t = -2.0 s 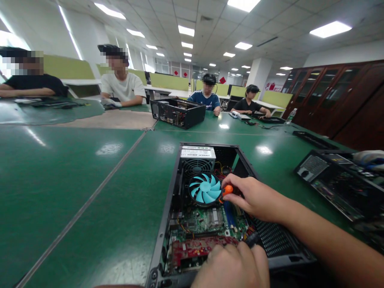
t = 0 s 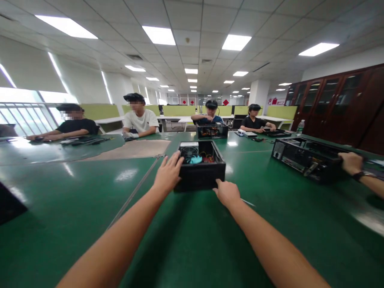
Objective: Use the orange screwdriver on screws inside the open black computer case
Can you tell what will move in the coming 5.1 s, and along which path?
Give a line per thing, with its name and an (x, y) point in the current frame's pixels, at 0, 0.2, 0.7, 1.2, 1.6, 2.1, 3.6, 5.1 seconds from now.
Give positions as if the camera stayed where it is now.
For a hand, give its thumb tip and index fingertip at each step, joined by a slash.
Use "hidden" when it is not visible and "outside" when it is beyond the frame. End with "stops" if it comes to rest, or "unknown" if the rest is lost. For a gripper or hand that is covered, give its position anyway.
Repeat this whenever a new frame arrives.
orange and black screwdriver: hidden (233, 213) (247, 232) (253, 234) (253, 233) (254, 233) (254, 234) (202, 218)
black computer case with teal fan: (200, 166) (191, 141) stops
large black computer case with colorful cables: (212, 130) (212, 130) (212, 130) (212, 130) (212, 130) (212, 130) (212, 130) (228, 152)
left hand: (186, 187)/(185, 178) (197, 195)/(193, 184) (212, 205)/(216, 200) (213, 209)/(217, 205) (212, 209)/(216, 206) (212, 209)/(216, 206) (213, 209)/(217, 207) (227, 161)/(221, 152)

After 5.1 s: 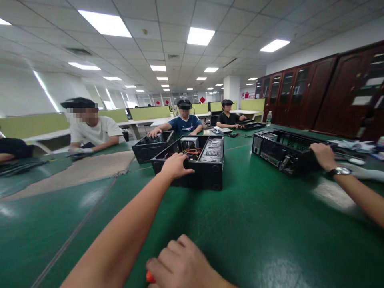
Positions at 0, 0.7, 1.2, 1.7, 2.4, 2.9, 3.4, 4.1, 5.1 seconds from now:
orange and black screwdriver: (151, 277) (171, 271) outside outside outside hidden hidden (202, 256) (203, 256)
large black computer case with colorful cables: (193, 162) (199, 213) outside outside outside outside (152, 222) (104, 179) (104, 179)
right hand: outside/(151, 274) (174, 283)/(157, 258) outside outside outside unknown

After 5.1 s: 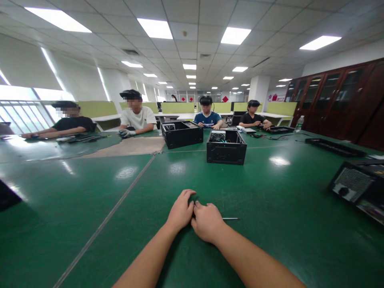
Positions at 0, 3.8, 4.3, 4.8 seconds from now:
orange and black screwdriver: (225, 218) (181, 252) (211, 215) (225, 197)
black computer case with teal fan: (226, 148) hidden hidden (189, 170)
right hand: (191, 217)/(191, 204) (183, 259)/(177, 254) unknown

